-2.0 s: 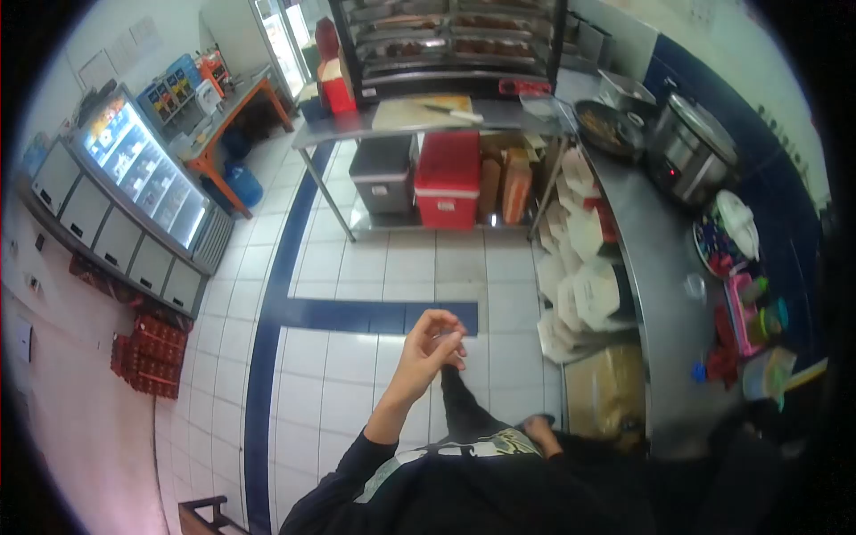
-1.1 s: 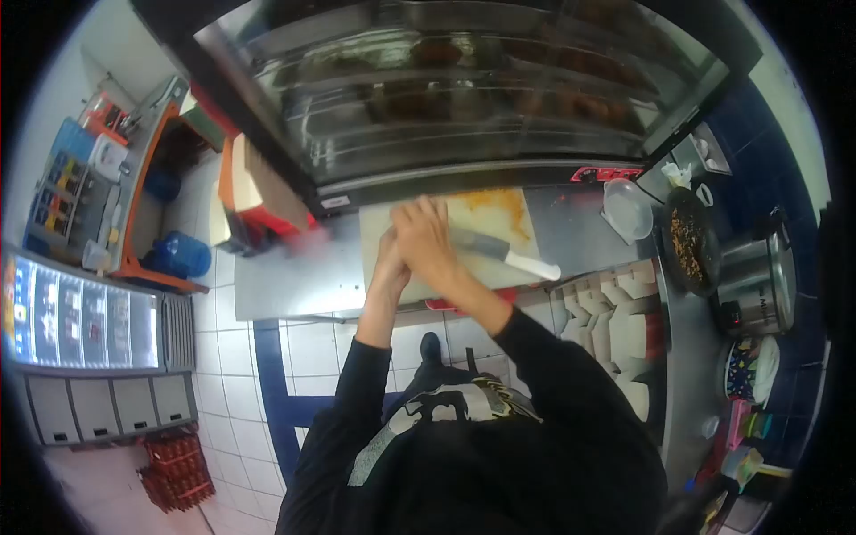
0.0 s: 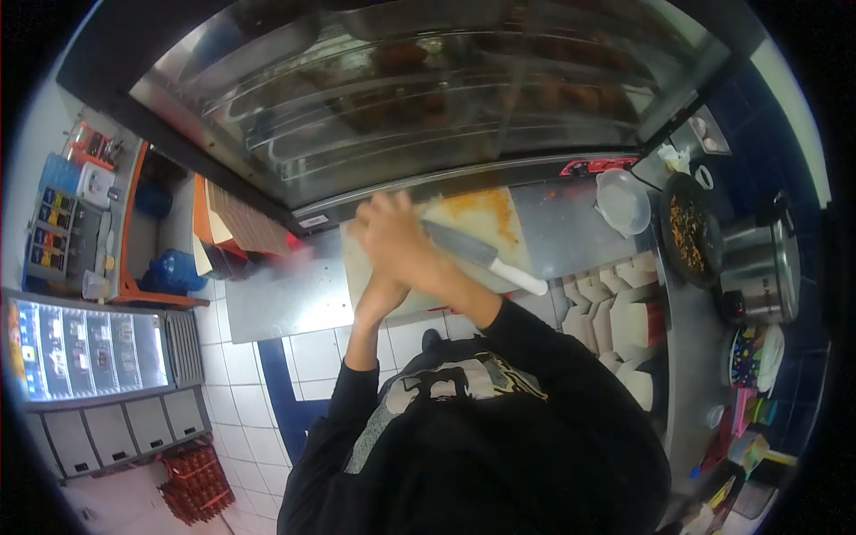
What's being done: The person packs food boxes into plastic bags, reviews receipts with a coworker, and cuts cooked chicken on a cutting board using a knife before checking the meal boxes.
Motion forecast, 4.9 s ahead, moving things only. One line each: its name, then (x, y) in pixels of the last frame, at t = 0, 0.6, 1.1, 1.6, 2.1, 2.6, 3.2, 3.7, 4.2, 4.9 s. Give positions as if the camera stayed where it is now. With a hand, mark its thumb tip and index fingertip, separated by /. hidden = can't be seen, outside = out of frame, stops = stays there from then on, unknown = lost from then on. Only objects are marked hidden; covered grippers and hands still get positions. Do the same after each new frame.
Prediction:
white-handled kitchen knife: (481, 255) (481, 255) (481, 255) (481, 255) (481, 255) (481, 255) (470, 245) (493, 242) (475, 228) (441, 255)
fried chicken piece: hidden hidden hidden hidden hidden hidden hidden (527, 175) (416, 272) (425, 259)
sliding glass door of food warmer: (588, 80) (588, 80) (588, 80) (579, 63) (457, 58) (438, 99) stops
left hand: (412, 259)/(413, 233) (424, 197)/(444, 176) (557, 164)/(556, 142) (608, 162)/(608, 139) (717, 97)/(714, 85) outside outside (546, 190)/(524, 166) (407, 272)/(397, 267) (384, 231)/(374, 220)
right hand: (368, 239)/(357, 231) (440, 278)/(440, 265) (573, 261)/(574, 253) (664, 84)/(685, 67) (543, 81)/(567, 43) (539, 226)/(534, 199) (503, 280)/(499, 262) (530, 259)/(526, 252) (521, 244)/(521, 236) (478, 260)/(483, 248)

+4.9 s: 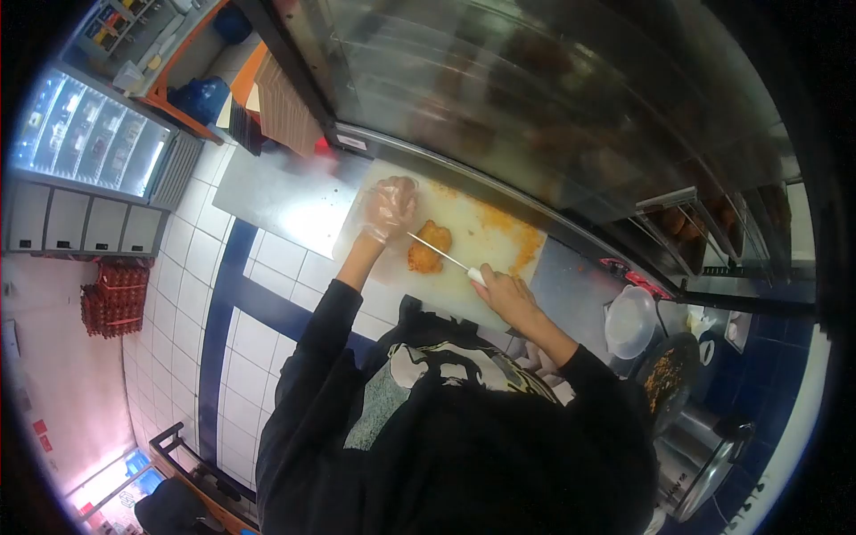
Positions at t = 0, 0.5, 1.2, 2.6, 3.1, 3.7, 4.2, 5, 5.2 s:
white-handled kitchen knife: (445, 255) (436, 256) (419, 263) (445, 231) (465, 209) (464, 207) (479, 221) stops
fried chicken piece: (429, 247) (429, 247) (429, 247) (429, 247) (429, 247) (432, 254) (436, 251) (446, 251) (466, 262)
sliding glass door of food warmer: (535, 114) (535, 114) (535, 114) (535, 114) (535, 114) (535, 114) (608, 116) (719, 203) (701, 212)
left hand: (410, 198)/(408, 183) (396, 200)/(385, 187) (380, 215)/(362, 200) (421, 181)/(411, 181) (406, 193)/(406, 180) (445, 248)/(455, 233) (470, 252)/(473, 232) (511, 286)/(500, 268) (543, 301)/(535, 278)
right hand: (475, 285)/(487, 276) (466, 279)/(476, 268) (446, 284)/(458, 273) (464, 257)/(478, 252) (501, 261)/(514, 254) (510, 237)/(519, 226) (676, 256)/(679, 251) (719, 338)/(719, 335) (645, 392)/(640, 389)

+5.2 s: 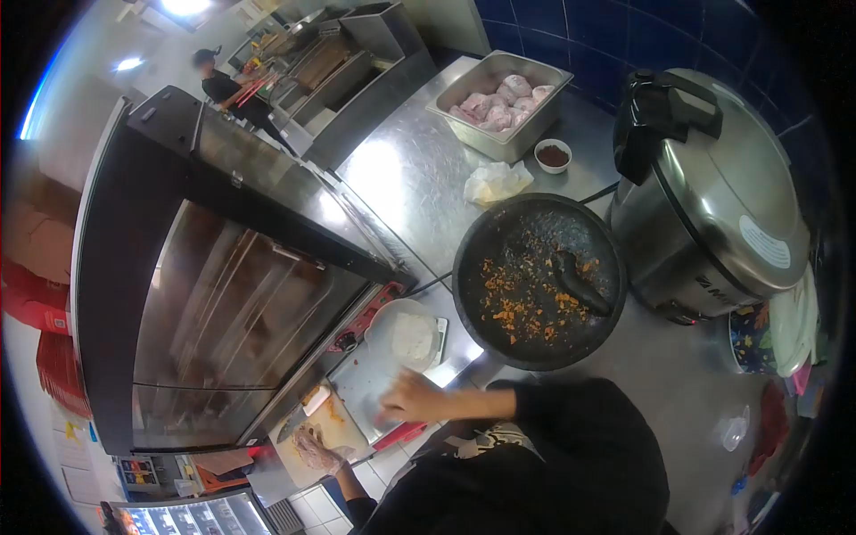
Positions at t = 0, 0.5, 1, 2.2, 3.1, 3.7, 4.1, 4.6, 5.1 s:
left hand: (305, 436)/(298, 429) (308, 448)/(324, 428) (328, 517)/(343, 488) (312, 479)/(310, 466) outside unknown
right hand: (379, 411)/(392, 405) (395, 434)/(388, 422) (332, 450)/(329, 450) (366, 472)/(369, 467) unknown

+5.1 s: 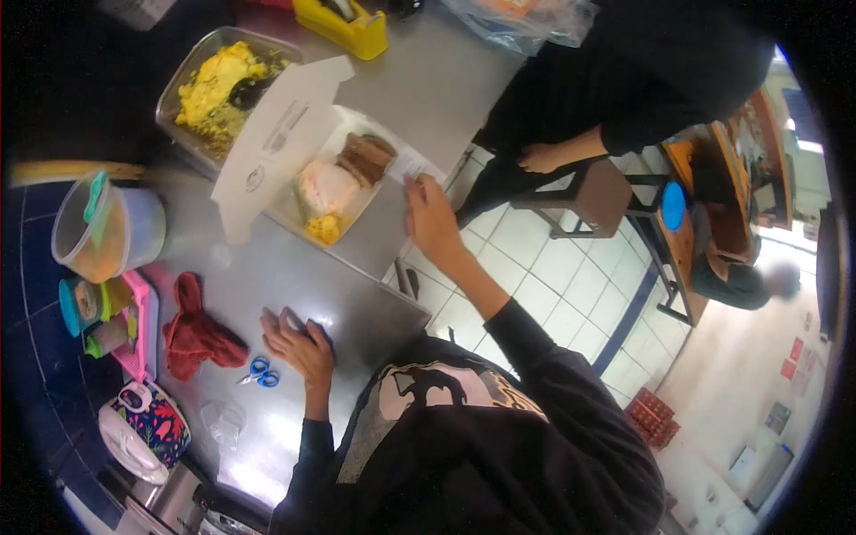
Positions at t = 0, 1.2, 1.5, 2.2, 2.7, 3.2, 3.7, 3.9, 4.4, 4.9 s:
left hand: (308, 321)/(284, 309) (419, 227)/(402, 185) (420, 227)/(401, 184) (419, 228)/(400, 186) (419, 227)/(402, 186) (419, 228)/(400, 188) (419, 232)/(403, 194) stops
right hand: (415, 210)/(408, 177) (418, 209)/(413, 179) (416, 207)/(409, 178) (419, 212)/(408, 179) (432, 200)/(418, 169) (431, 202)/(420, 167) (471, 226)/(473, 188) (509, 290)/(497, 267) (550, 195)/(580, 162) (474, 290)/(471, 284)

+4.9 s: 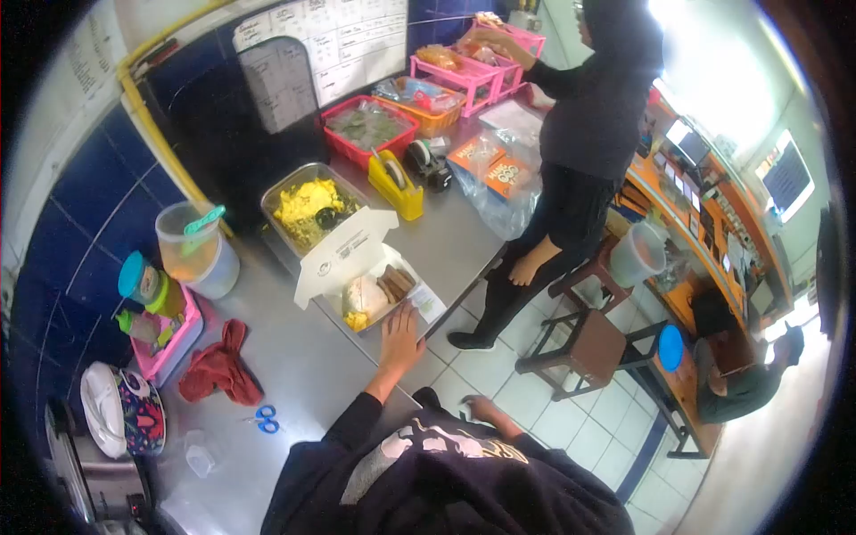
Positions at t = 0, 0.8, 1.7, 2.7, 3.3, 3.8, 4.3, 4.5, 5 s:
left hand: (423, 338)/(414, 308) (424, 340)/(420, 314) (394, 399)/(396, 379) (350, 401)/(377, 392) (359, 405)/(380, 394) (373, 421)/(380, 398) (382, 435)/(384, 403) stops
right hand: (464, 412)/(463, 408) (486, 437)/(491, 434) (411, 276)/(411, 238) (377, 431)/(371, 410) stops

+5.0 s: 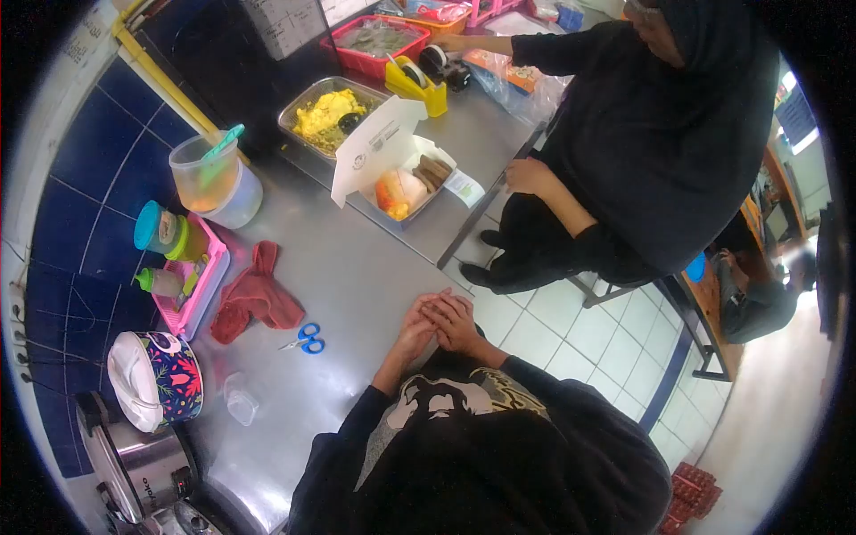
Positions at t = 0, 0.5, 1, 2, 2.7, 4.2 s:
right hand: (437, 328)/(425, 309) (452, 224)/(450, 209) (451, 208)/(455, 186) (436, 309)/(434, 286) stops

